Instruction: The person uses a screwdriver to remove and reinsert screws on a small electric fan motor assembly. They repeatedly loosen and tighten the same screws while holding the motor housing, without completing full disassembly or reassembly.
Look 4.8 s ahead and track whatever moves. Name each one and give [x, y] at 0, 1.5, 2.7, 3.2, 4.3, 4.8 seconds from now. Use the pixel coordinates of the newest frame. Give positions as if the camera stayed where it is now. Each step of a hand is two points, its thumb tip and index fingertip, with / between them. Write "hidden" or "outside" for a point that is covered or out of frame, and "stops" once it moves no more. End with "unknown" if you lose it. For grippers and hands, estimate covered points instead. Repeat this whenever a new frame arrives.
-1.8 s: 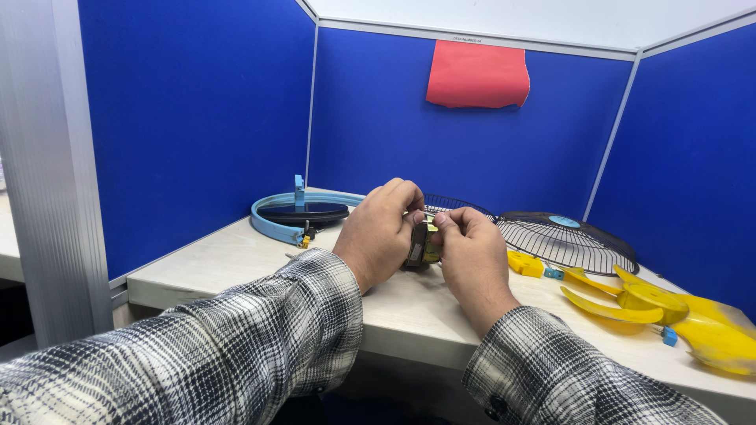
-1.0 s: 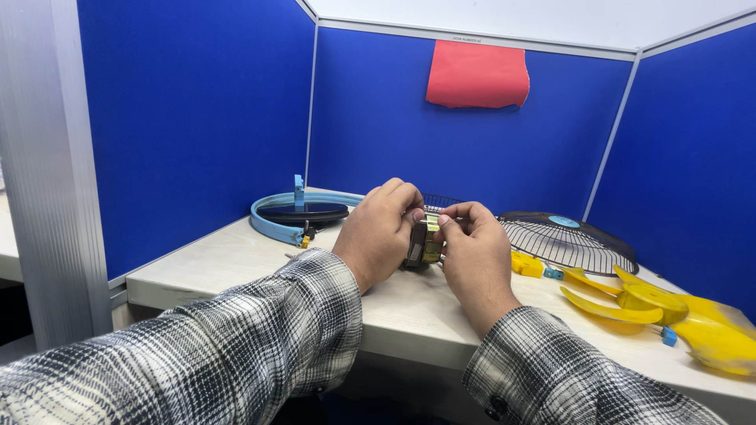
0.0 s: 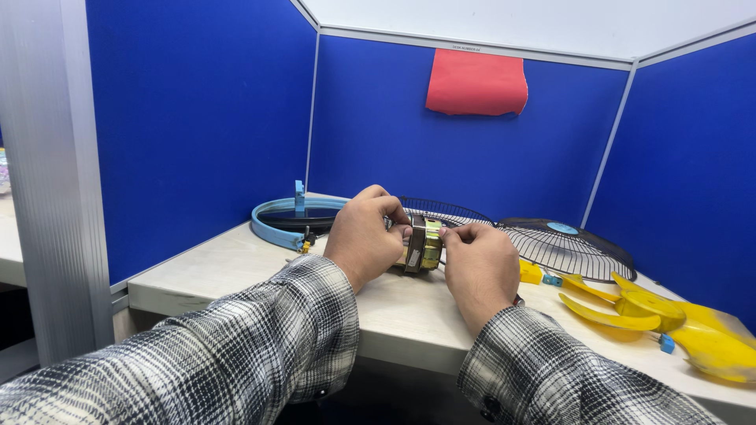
left hand: [407, 232]/[401, 233] [401, 225]/[401, 224] [399, 226]/[398, 226] [399, 224]/[400, 223] stops
right hand: [446, 232]/[447, 246] [427, 235]/[429, 236] stops

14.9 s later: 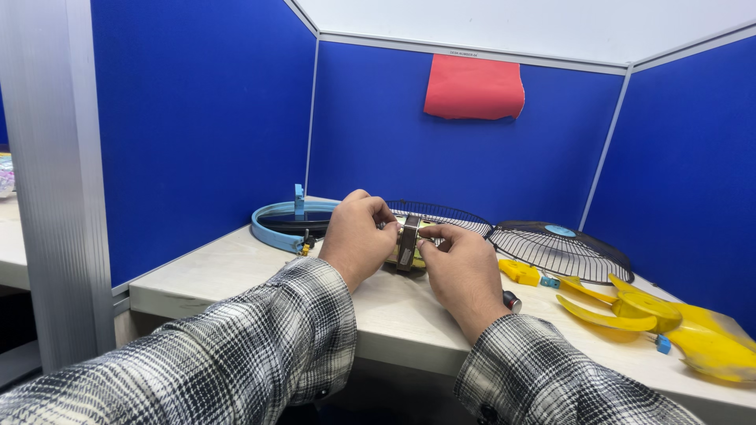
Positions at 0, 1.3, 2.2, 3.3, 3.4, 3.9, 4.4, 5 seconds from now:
left hand: [393, 224]/[388, 229] [390, 224]/[391, 224] [393, 225]/[396, 221] stops

